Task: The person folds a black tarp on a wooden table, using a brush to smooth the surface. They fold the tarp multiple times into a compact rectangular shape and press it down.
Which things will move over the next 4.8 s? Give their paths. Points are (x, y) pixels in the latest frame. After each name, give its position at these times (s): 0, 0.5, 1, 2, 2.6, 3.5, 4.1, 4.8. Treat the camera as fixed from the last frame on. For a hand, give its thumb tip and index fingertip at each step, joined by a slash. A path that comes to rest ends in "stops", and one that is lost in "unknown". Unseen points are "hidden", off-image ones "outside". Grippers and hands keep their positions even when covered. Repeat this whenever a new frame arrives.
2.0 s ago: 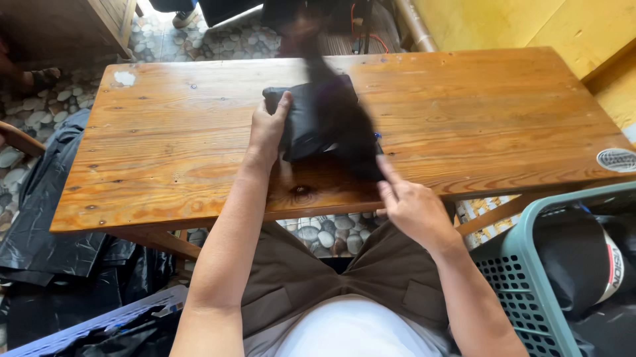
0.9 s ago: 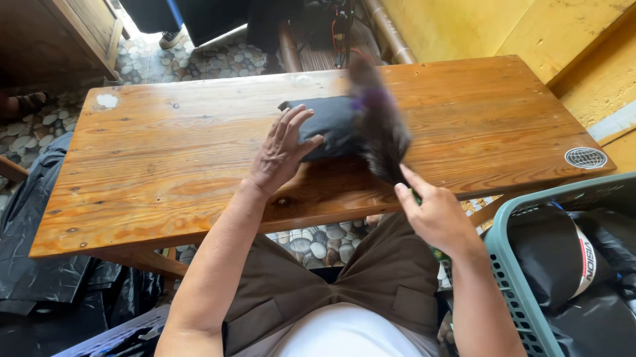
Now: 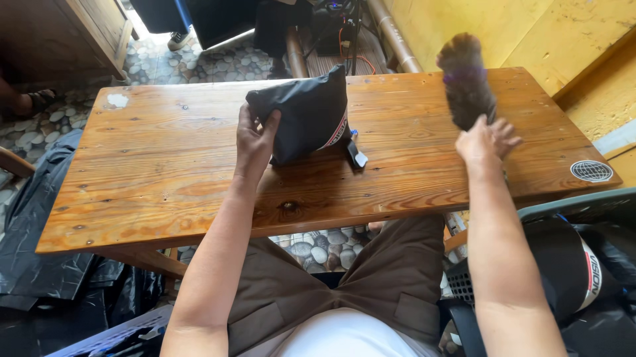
black pouch with label: (303, 114) (315, 129) (323, 115) (326, 112) (330, 119) (332, 121) (319, 130) (541, 206)
left hand: (280, 112)/(268, 100) (295, 111)/(274, 113) (296, 120)/(284, 116) (298, 121)/(294, 114) (317, 130)/(303, 123) (314, 128)/(303, 123) (290, 113)/(289, 124) (480, 192)/(460, 198)
right hand: (464, 132)/(485, 116) (336, 109)/(343, 122) (341, 108)/(347, 107) (338, 113)/(348, 103) (282, 92)/(302, 84) (287, 89)/(300, 79) (344, 104)/(355, 105) (559, 169)/(552, 170)

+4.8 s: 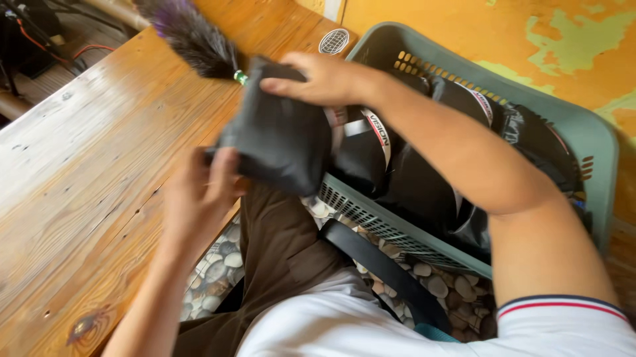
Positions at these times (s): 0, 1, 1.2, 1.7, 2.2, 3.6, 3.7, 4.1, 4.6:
black pouch with label: (281, 129) (413, 82) (396, 84) (329, 122) stops
left hand: (232, 154)/(225, 170) (399, 149)/(380, 112) (398, 158)/(381, 125) (166, 278)/(135, 247) outside outside outside outside outside
right hand: (266, 85)/(278, 80) (386, 62)/(402, 59) (379, 58)/(396, 69) (264, 96)/(274, 81) outside/(1, 344) outside outside outside outside

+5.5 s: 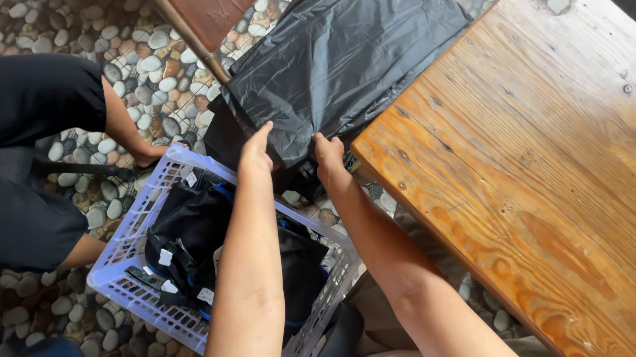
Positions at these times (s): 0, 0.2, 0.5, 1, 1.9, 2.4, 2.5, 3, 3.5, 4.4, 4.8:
folded black tarp: (338, 69) (332, 67) (330, 72) (303, 96) (173, 204) (626, 199) outside outside outside outside outside
left hand: (281, 114)/(269, 135) (280, 113)/(266, 133) (276, 109)/(264, 117) (228, 125)/(199, 130) unknown
right hand: (313, 133)/(330, 137) (312, 135)/(324, 140) (322, 118)/(351, 138) (333, 120)/(364, 135) (287, 76)/(282, 86) outside outside outside outside outside outside

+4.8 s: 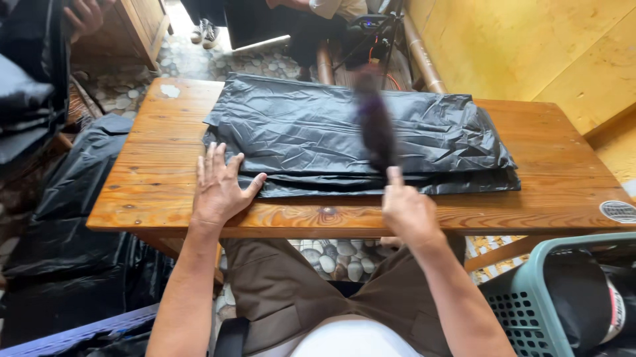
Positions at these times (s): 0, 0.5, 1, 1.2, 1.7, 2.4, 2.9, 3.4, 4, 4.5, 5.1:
feather duster with green handle: (381, 144) (439, 158) (334, 185) (452, 157) (316, 190) (545, 142) (552, 142) (552, 142) (552, 142) (540, 146) (412, 205)
folded black tarp: (356, 139) (356, 139) (356, 139) (356, 139) (356, 139) (356, 139) (360, 142) (359, 143) (369, 144) (375, 140) (379, 136)
left hand: (265, 179)/(240, 157) (265, 179)/(241, 160) (258, 186)/(238, 161) (263, 180)/(245, 163) (253, 190)/(224, 156) (272, 191)/(256, 145) (287, 167)/(292, 159) (292, 152)/(298, 126) (350, 104)/(355, 107) (352, 92)/(357, 98) (359, 93)/(359, 94)
right hand: (397, 194)/(397, 167) (430, 210)/(424, 189) (337, 239)/(322, 209) (453, 204)/(451, 187) (331, 249)/(318, 219) (541, 177)/(560, 175) (446, 188)/(438, 150) (433, 149)/(428, 144) (509, 108)/(509, 84) (534, 177)/(544, 190) (355, 248)/(343, 258)

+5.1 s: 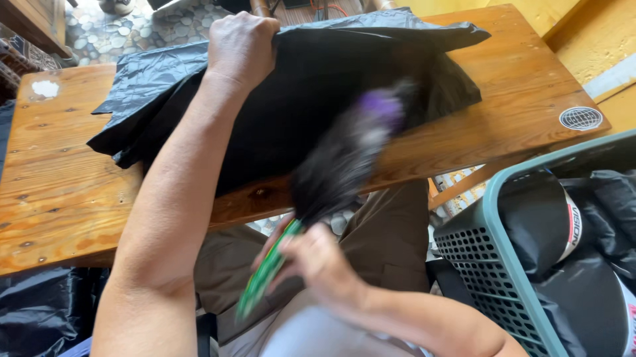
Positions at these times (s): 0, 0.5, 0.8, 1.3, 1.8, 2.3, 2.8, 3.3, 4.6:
feather duster with green handle: (333, 177) (381, 163) (270, 207) (478, 109) (235, 161) (194, 163) (459, 82) (367, 96) (469, 31)
folded black tarp: (293, 94) (285, 96) (286, 93) (266, 107) (257, 116) (257, 116) (257, 116) (257, 116) (260, 124)
left hand: (265, 41)/(266, 43) (262, 49)/(269, 57) (260, 69)/(272, 76) (303, 157)/(287, 118) (234, 171)/(222, 145) (222, 169)/(210, 160) (222, 166)/(210, 157) (219, 168)/(210, 158) (119, 127)/(116, 133)
right hand: (275, 241)/(266, 254) (391, 196)/(372, 196) (310, 251)/(304, 251) (429, 165)/(418, 164) (281, 216)/(275, 190) (264, 207)/(252, 184) (439, 130)/(447, 112) (395, 137)/(403, 138) (410, 66)/(414, 64)

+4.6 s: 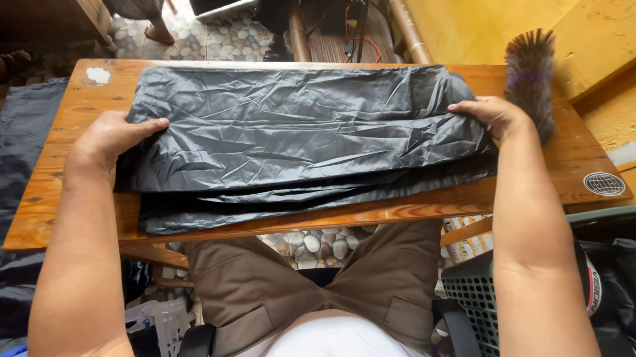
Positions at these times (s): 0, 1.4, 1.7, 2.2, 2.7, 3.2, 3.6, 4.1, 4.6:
feather duster with green handle: (533, 101) (533, 101) (533, 101) (533, 101) (531, 111) (356, 145) (333, 145) (292, 175) (344, 178)
folded black tarp: (310, 141) (315, 154) (309, 92) (333, 110) (336, 132) stops
left hand: (170, 121)/(164, 126) (166, 150)/(168, 139) (159, 88)/(157, 72) (152, 105)/(171, 105) (208, 141)/(188, 109) (198, 145)/(189, 123) (158, 131)/(151, 109) (190, 140)/(172, 108) (198, 151)/(195, 133)
right hand: (448, 108)/(450, 106) (463, 131)/(461, 126) (476, 85)/(481, 68) (503, 97)/(489, 81) (519, 149)/(541, 168) (373, 180)/(380, 156) (335, 191)/(348, 168) (320, 224)/(312, 192) (352, 221)/(349, 196)

